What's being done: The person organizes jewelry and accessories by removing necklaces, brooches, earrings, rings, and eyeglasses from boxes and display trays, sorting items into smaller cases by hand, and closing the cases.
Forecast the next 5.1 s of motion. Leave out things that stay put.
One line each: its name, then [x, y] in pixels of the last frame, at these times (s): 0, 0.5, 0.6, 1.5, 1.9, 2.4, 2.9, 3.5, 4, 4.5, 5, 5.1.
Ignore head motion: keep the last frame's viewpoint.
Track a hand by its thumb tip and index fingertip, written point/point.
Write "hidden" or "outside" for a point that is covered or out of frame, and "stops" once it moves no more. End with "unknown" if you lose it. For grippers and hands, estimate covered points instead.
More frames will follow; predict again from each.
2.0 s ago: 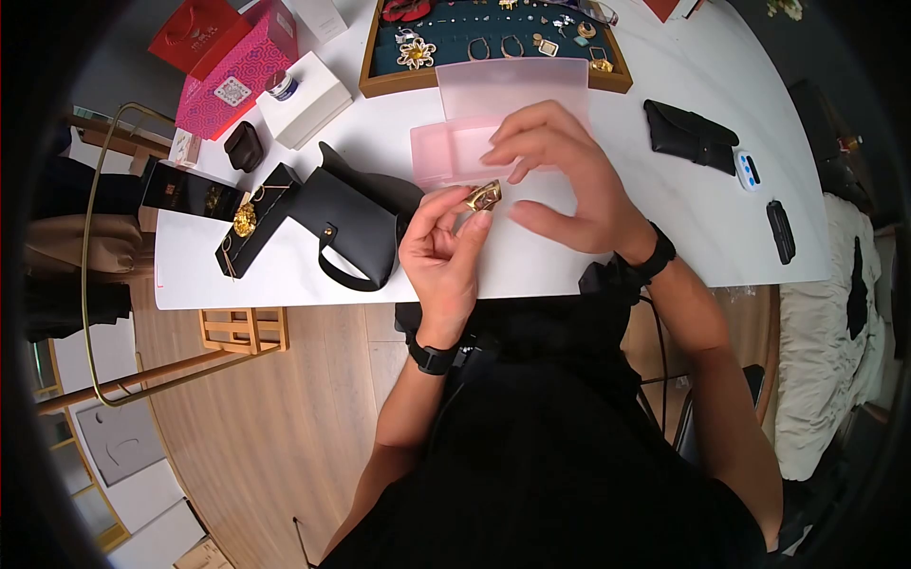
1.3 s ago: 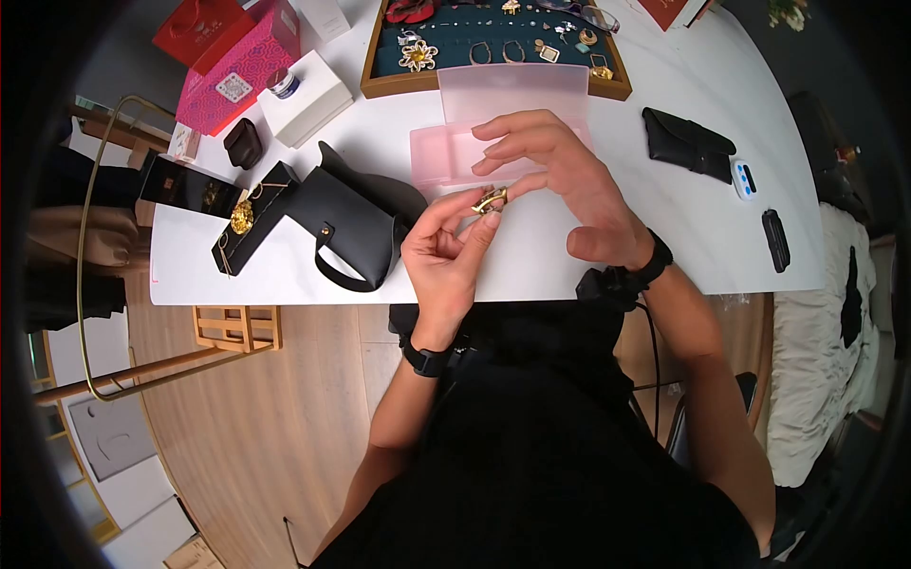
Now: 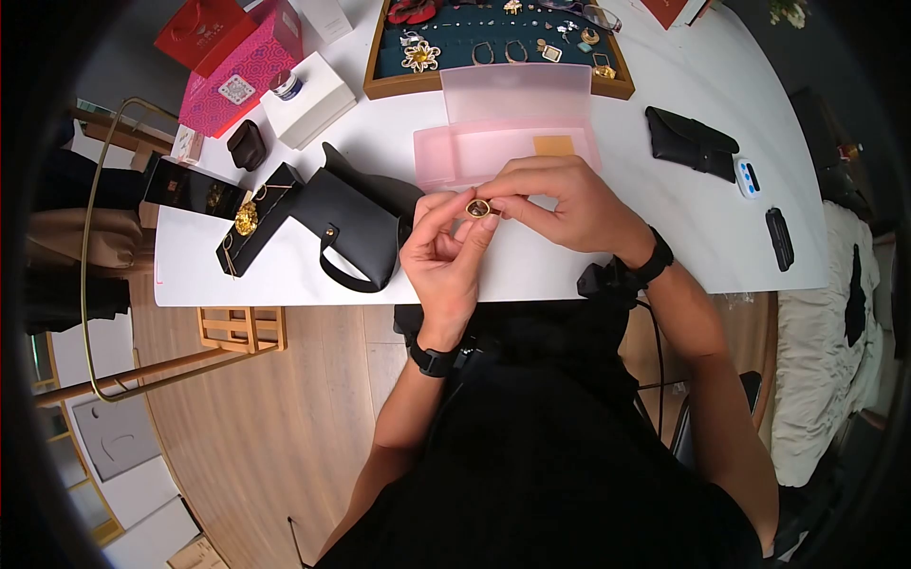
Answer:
gold ring: [478, 208] [479, 199] [478, 196] [489, 83] [476, 14] [467, 34] stops
left hand: [493, 223]/[472, 189] [491, 221]/[472, 185] [491, 219]/[472, 184] [508, 227]/[488, 196] [519, 236]/[517, 218] [519, 237]/[520, 223] [520, 238]/[521, 226] [521, 237]/[522, 225] [515, 231]/[517, 219] [520, 227]/[509, 186] [518, 224]/[508, 211] [520, 228]/[511, 224]
right hand: [503, 205]/[486, 195] [503, 204]/[491, 195] [503, 205]/[494, 195] [494, 80]/[481, 70] [475, 3]/[476, 3] [464, 32]/[469, 26] [467, 4]/[474, 6] [635, 64]/[634, 57] [664, 109]/[659, 95] [539, 95]/[507, 57] [531, 181]/[528, 156] [530, 188]/[533, 160]

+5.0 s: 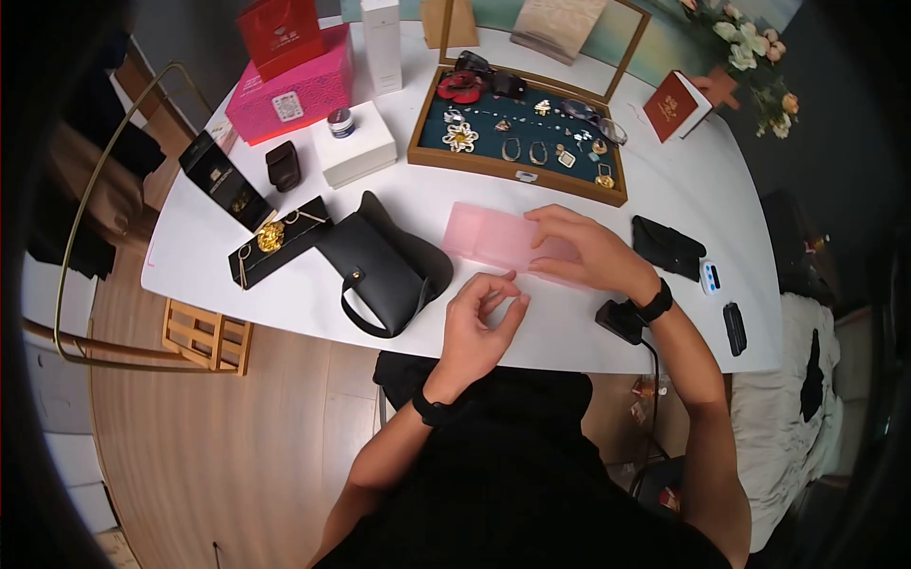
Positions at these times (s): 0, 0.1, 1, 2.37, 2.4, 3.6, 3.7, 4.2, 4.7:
pink translucent plastic case: [514, 243] [513, 242] [460, 274] [683, 199] stops
black leather glasses case with strap and gold stud: [376, 266] [376, 266] [376, 266] [376, 266] [376, 266] [376, 266] [376, 266] [387, 284] [507, 292]
left hand: [524, 301]/[517, 289] [525, 304]/[518, 300] [505, 291]/[509, 285] [516, 296]/[525, 303] [516, 296]/[525, 303] [521, 313]/[531, 315] [521, 333]/[527, 330] [355, 300]/[399, 245] [489, 331]/[509, 296]
right hand: [540, 267]/[542, 247] [537, 273]/[544, 251] [523, 321]/[542, 296] [697, 213]/[702, 185] [705, 209]/[709, 183] [655, 269]/[665, 226] [655, 274]/[667, 229] [658, 300]/[669, 259] [542, 356]/[545, 320]

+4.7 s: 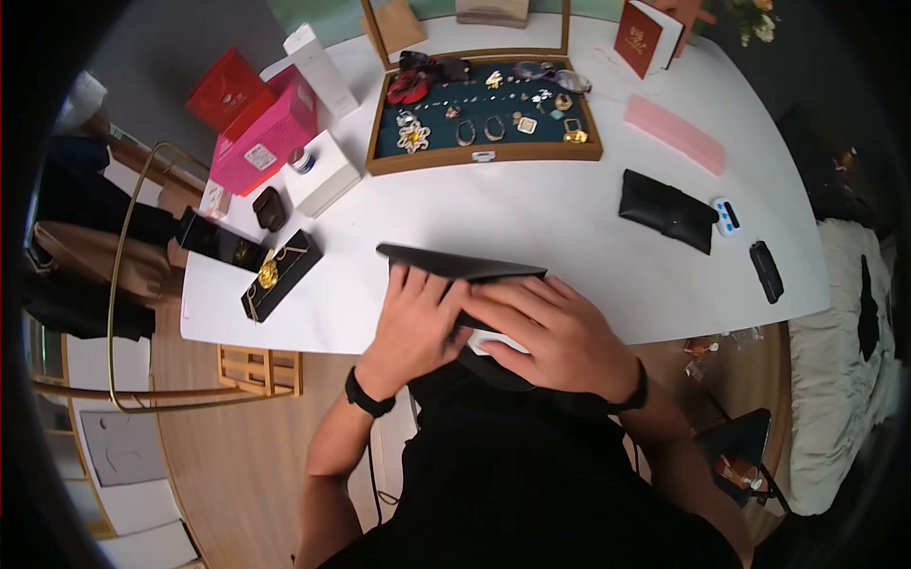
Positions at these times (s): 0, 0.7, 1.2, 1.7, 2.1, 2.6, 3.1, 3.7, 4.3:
black leather glasses case with strap and gold stud: [467, 282] [460, 281] [469, 258] [456, 263] [457, 273] [457, 270] [453, 263] [445, 266] [444, 257]
thin-framed tinted eyeglasses: [552, 75] [552, 75] [552, 75] [552, 75] [545, 72] [531, 26] [424, 328] [439, 287] hidden
left hand: [459, 324]/[462, 287] [396, 297]/[402, 258] [421, 283]/[425, 245] [417, 276]/[407, 250] [417, 276]/[406, 250] [417, 276]/[406, 252] [421, 281]/[407, 251] [423, 276]/[409, 243] [419, 272]/[432, 253]
right hand: [493, 346]/[481, 309] [486, 330]/[504, 329] [474, 319]/[501, 272] [526, 55]/[540, 55] [547, 78]/[557, 78] [547, 48]/[554, 45] [444, 339]/[446, 327] [445, 282]/[446, 271] [454, 275]/[448, 256]

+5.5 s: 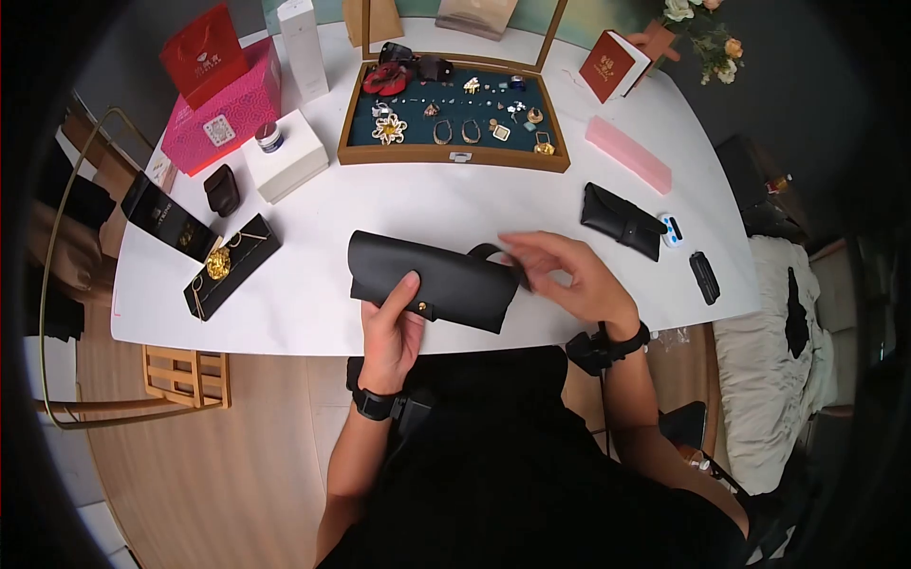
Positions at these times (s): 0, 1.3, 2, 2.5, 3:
black leather glasses case with strap and gold stud: [434, 280] [428, 267] [429, 261] [430, 262] [437, 264]
left hand: [411, 277]/[401, 251] [416, 268]/[421, 253] [421, 263]/[423, 248] stops
right hand: [524, 287]/[508, 244] [442, 301]/[430, 292] [446, 303]/[433, 283] [450, 304]/[435, 290] [454, 290]/[461, 271]

